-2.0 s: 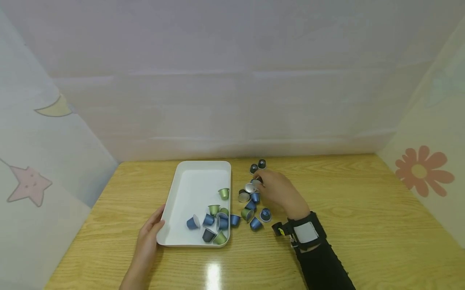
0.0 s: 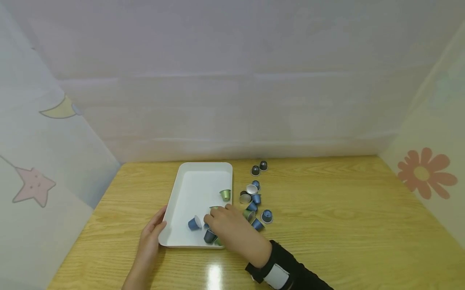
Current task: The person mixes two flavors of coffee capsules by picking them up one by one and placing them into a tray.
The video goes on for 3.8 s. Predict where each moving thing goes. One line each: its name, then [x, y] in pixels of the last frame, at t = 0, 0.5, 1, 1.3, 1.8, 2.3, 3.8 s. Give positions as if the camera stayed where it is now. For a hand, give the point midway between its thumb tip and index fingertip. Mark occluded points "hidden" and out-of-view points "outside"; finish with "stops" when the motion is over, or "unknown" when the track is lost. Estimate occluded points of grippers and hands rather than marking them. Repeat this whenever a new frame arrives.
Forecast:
right hand: [217, 226] [215, 228] [215, 227] [218, 224] [225, 212] [239, 201] [261, 202]

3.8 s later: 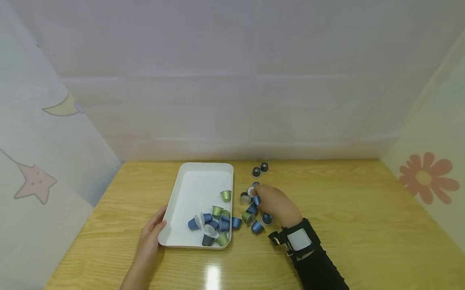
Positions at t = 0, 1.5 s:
blue coffee capsule: [256, 201] [223, 210]
right hand: [261, 203] [228, 213]

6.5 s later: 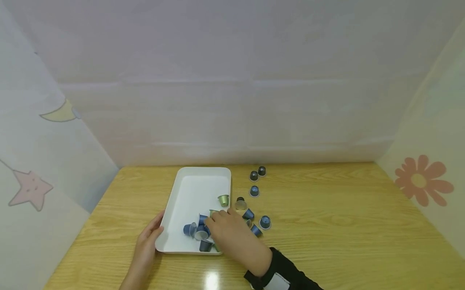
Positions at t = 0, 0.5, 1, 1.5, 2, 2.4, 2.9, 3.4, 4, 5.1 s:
blue coffee capsule: [248, 214] [248, 214] [248, 214] [248, 214] [248, 214] [248, 214] [248, 214] [247, 213] [247, 212] [229, 211]
right hand: [215, 228] [212, 235] [214, 234] [220, 223] [243, 211] [251, 210] [252, 212] [252, 214] [253, 212] [233, 215]

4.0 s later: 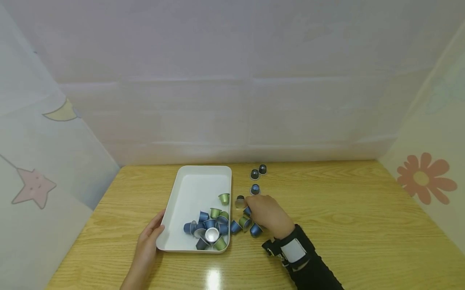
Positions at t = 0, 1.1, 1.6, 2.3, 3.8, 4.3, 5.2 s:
blue coffee capsule: [248, 211] [230, 210] [217, 218] [213, 220] stops
right hand: [254, 211] [234, 213] [222, 218] [220, 218] [248, 211] [268, 215] [271, 223]

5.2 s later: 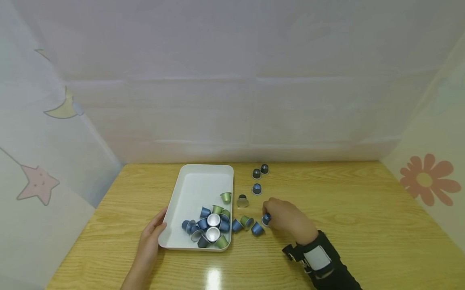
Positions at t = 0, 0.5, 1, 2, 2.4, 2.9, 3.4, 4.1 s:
blue coffee capsule: [267, 219] [261, 209] [225, 215] [212, 222] stops
right hand: [273, 222] [266, 213] [231, 218] [235, 214] [245, 214] [248, 220] [249, 224] [248, 220]

